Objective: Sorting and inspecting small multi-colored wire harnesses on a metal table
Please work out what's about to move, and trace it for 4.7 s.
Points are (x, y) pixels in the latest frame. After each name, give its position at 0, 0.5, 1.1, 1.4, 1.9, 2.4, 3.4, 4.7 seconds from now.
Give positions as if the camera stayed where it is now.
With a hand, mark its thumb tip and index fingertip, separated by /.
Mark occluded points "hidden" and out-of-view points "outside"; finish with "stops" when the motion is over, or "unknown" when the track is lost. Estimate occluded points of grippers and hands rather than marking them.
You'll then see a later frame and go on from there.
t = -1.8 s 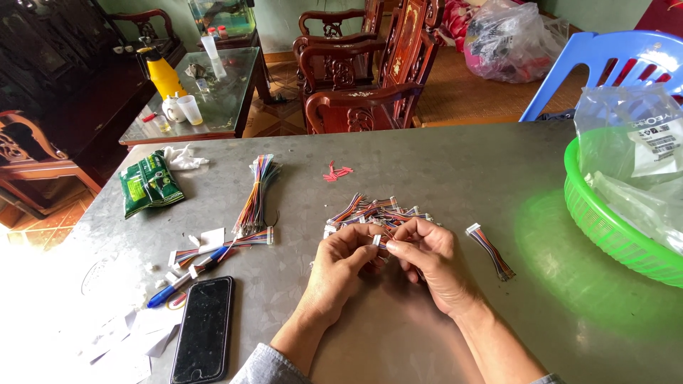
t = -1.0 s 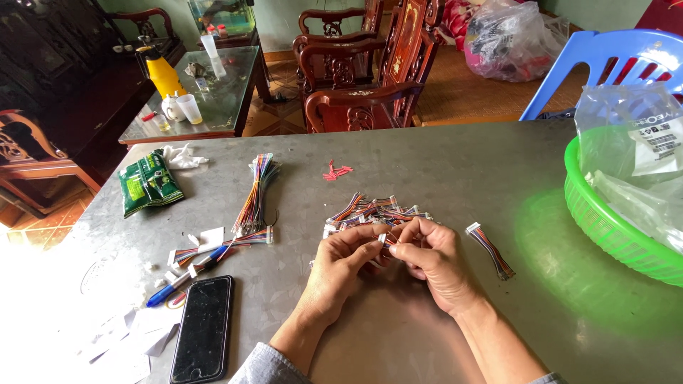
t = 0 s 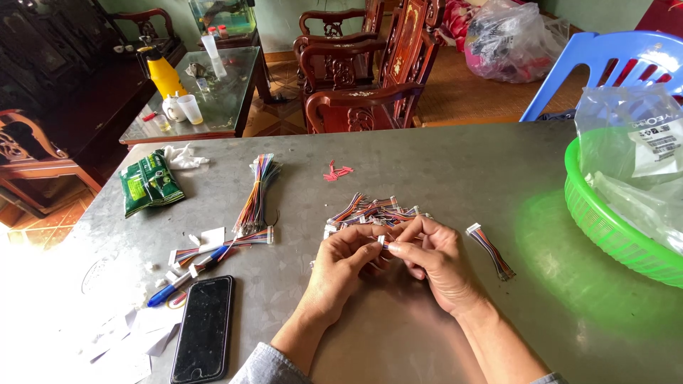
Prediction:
multi-colored wire harness with white connectors: (390, 246) (389, 247) (387, 247) (398, 237) hidden hidden (481, 261) (481, 261)
multi-colored wire harness with white connectors: hidden hidden hidden hidden (409, 233) (418, 214) (390, 222) (398, 232)
left hand: (379, 243)/(389, 235) (380, 244)/(393, 234) (378, 244)/(391, 238) (382, 240)/(386, 217) (366, 224)/(375, 246) (387, 254)/(400, 246) (387, 248)/(389, 255) (379, 243)/(383, 232)
right hand: (393, 246)/(404, 251) (392, 253)/(408, 256) (388, 249)/(403, 253) (400, 237)/(409, 239) (433, 238)/(437, 232) (436, 229)/(430, 223) (397, 232)/(396, 230) (395, 242)/(400, 243)

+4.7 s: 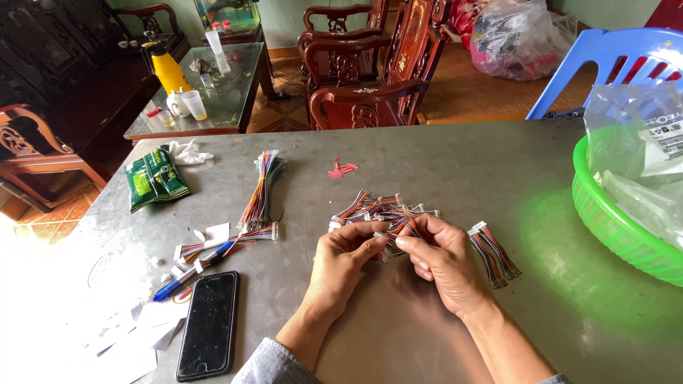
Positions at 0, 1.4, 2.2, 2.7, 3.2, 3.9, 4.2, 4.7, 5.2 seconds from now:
left hand: (384, 239)/(388, 228) (382, 233)/(387, 235) (387, 233)/(389, 244) (385, 244)/(392, 227) (387, 244)/(395, 230) (389, 235)/(388, 245) (385, 246)/(392, 230) stops

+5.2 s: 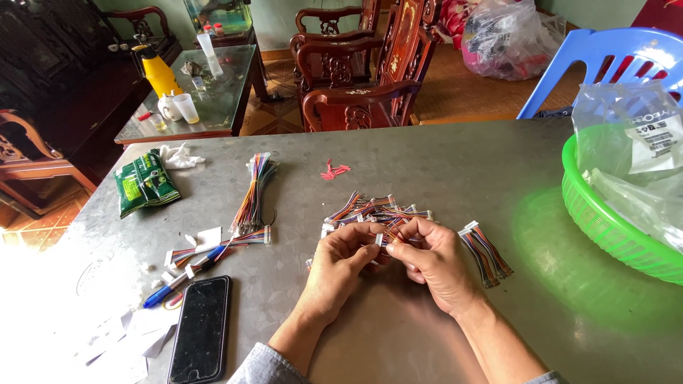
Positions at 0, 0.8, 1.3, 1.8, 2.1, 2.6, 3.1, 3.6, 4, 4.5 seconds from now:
left hand: (376, 247)/(385, 230) (380, 248)/(385, 231) (379, 248)/(387, 231) (377, 247)/(383, 240) (380, 236)/(380, 246) (379, 249)/(385, 231) (379, 249)/(386, 229) (378, 249)/(386, 234) (379, 249)/(385, 234) (381, 236)/(381, 247)

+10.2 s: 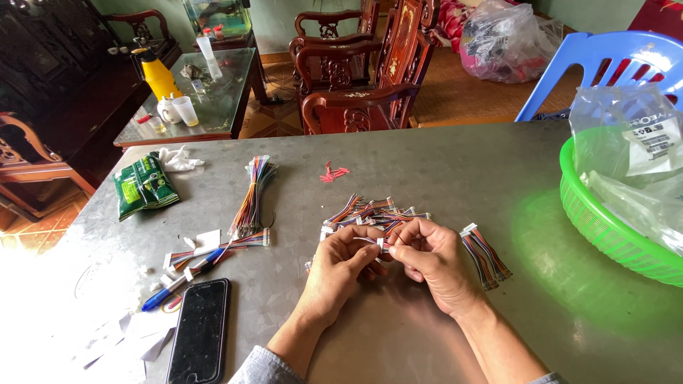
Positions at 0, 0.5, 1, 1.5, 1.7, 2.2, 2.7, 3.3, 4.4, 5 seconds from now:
multi-colored wire harness with white connectors: (388, 247) (390, 248) (388, 249) (387, 249) (387, 250) (472, 253) (478, 252) (486, 251) stops
multi-colored wire harness with white connectors: hidden hidden hidden hidden hidden hidden (410, 241) (411, 222) (411, 236) (408, 229)
left hand: (377, 246)/(383, 240) (378, 247)/(384, 245) (377, 248)/(385, 244) (377, 247)/(385, 244) (377, 248)/(383, 244) (319, 214)/(314, 251) (350, 221)/(370, 250) (365, 230)/(366, 254) (390, 275)/(375, 269) (389, 275)/(391, 267)
right hand: (392, 249)/(401, 252) (397, 242)/(402, 244) (395, 252)/(403, 256) (392, 255)/(401, 258) (389, 249)/(400, 253) (466, 233)/(475, 242) (428, 252)/(426, 247) (401, 238)/(399, 239) (399, 229)/(402, 235) (402, 241)/(406, 238)

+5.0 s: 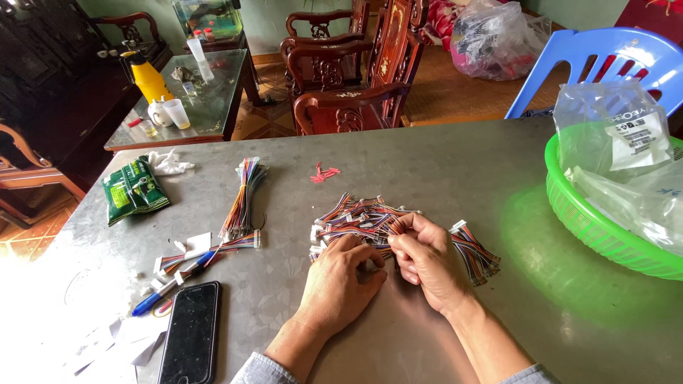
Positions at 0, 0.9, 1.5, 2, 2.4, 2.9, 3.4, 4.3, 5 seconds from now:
multi-colored wire harness with white connectors: (397, 228) (394, 232) (382, 236) (381, 242) (380, 238) (388, 236) stops
left hand: (379, 274)/(381, 267) (356, 233)/(368, 232) (362, 237)/(367, 228) (363, 240)/(368, 234) (361, 240)/(368, 233) (370, 241)/(371, 248) (367, 250)/(375, 236) (369, 241)/(369, 248) (370, 250)/(375, 235)
right hand: (392, 240)/(395, 237) (385, 241)/(394, 242) (373, 252)/(378, 248) (368, 253)/(371, 250) (373, 247)/(376, 247) (378, 248)/(387, 247) stops

